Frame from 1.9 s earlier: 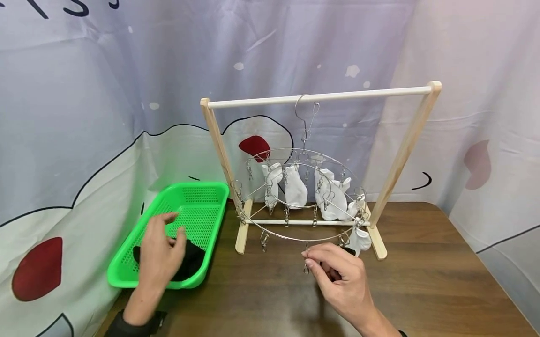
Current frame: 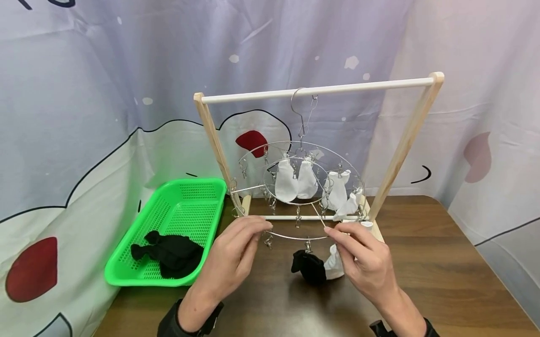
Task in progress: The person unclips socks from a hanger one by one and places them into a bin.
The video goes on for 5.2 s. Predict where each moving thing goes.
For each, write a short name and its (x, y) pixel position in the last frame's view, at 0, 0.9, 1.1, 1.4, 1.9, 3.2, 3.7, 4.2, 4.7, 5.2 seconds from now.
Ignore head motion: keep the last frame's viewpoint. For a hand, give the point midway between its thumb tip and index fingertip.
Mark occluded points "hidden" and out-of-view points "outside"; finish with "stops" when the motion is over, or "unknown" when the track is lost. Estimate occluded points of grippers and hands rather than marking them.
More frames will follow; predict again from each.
black sock: (310, 268) (300, 277) (301, 288) (302, 289) (304, 292) (286, 302) (190, 235) (168, 241) (174, 249) (174, 249)
left hand: (265, 232) (300, 269) (299, 272) (298, 274) (301, 274) (285, 284) (178, 225) (152, 229) (135, 223) (251, 247)
right hand: (335, 236) (323, 240) (320, 241) (319, 241) (307, 253) (308, 258) stops

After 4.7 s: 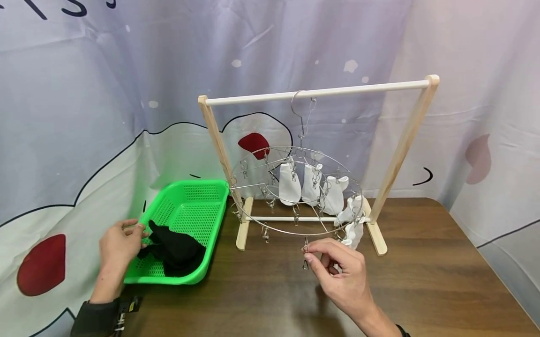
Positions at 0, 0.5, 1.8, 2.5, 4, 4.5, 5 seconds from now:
white sock: (353, 235) (353, 235) (353, 235) (353, 235) (307, 295) (299, 300) (197, 238)
left hand: (139, 222) (250, 245) (258, 230) (292, 281) (306, 281) (303, 285) (191, 231)
right hand: (308, 257) (304, 258) (328, 235) (324, 239) (301, 255) (309, 253) (310, 253)

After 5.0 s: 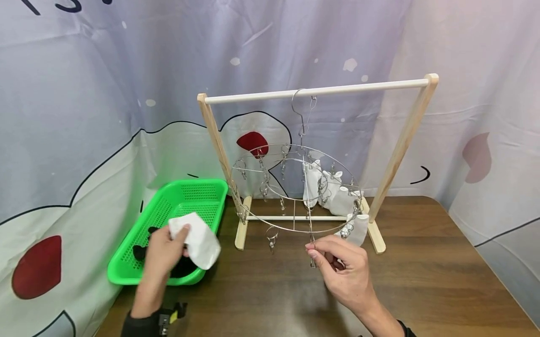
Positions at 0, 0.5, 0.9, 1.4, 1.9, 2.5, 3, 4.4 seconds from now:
white sock: (197, 239) (173, 247) (174, 253) stops
white sock: (356, 230) (356, 230) (356, 230) (356, 230) (356, 230) (356, 230) (356, 230) (307, 298)
left hand: (190, 231) (154, 232) (204, 229) (286, 235) (277, 236) (261, 233) (265, 229) (305, 281)
right hand: (311, 253) (311, 254) (310, 253) (304, 255) (299, 258) (343, 230) (336, 237) (322, 241)

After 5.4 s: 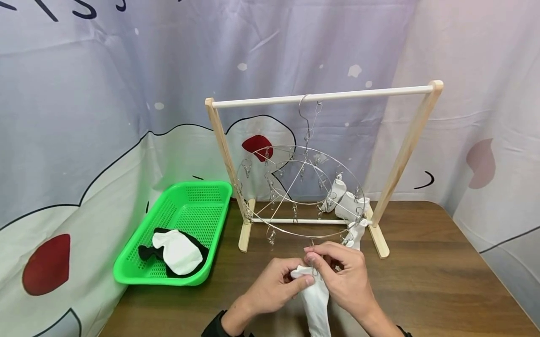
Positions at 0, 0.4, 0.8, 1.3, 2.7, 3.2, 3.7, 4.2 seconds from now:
white sock: (316, 301) (280, 294) (205, 237) (190, 249) stops
left hand: (312, 285) (281, 273) (187, 226) (161, 223) (277, 238) (266, 232) (274, 236) (285, 275)
right hand: (311, 257) (315, 254) (313, 255) (311, 255) (339, 240) (344, 233) (337, 239) (329, 241)

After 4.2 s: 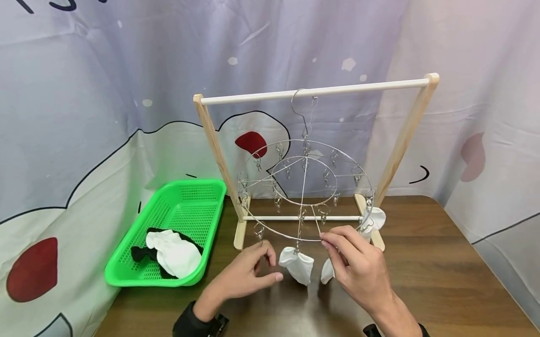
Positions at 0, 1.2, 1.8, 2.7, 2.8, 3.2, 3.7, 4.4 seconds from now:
white sock: (297, 266) (297, 292) (300, 297) (196, 238) (188, 238) (174, 249) stops
left hand: (281, 274) (299, 273) (303, 279) (181, 222) (169, 221) (149, 229) (205, 228) (280, 237)
right hand: (325, 240) (303, 253) (300, 255) stops

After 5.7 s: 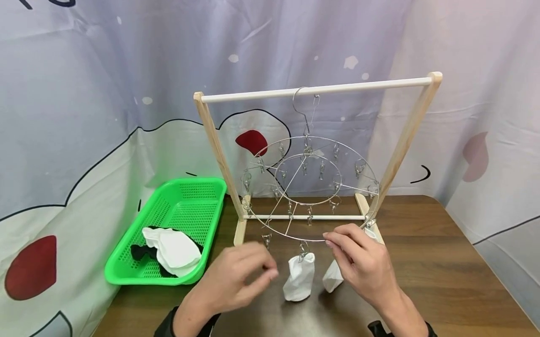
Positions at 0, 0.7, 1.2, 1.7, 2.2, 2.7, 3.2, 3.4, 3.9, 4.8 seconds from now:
round metal clip hanger: (310, 187) (302, 188) (302, 189) (300, 187) stops
white sock: (299, 277) (299, 279) (299, 295) (298, 296) (302, 299) (293, 301) (191, 231) (173, 237) (176, 246) (173, 245)
left hand: (277, 274) (299, 268) (301, 276) (300, 279) (305, 283) (295, 279) (178, 219) (161, 221) (149, 222) (294, 244)
right hand: (330, 241) (320, 242) (319, 244) (302, 254) (299, 259) (305, 257) (304, 260) (305, 260) (305, 260) (299, 264)

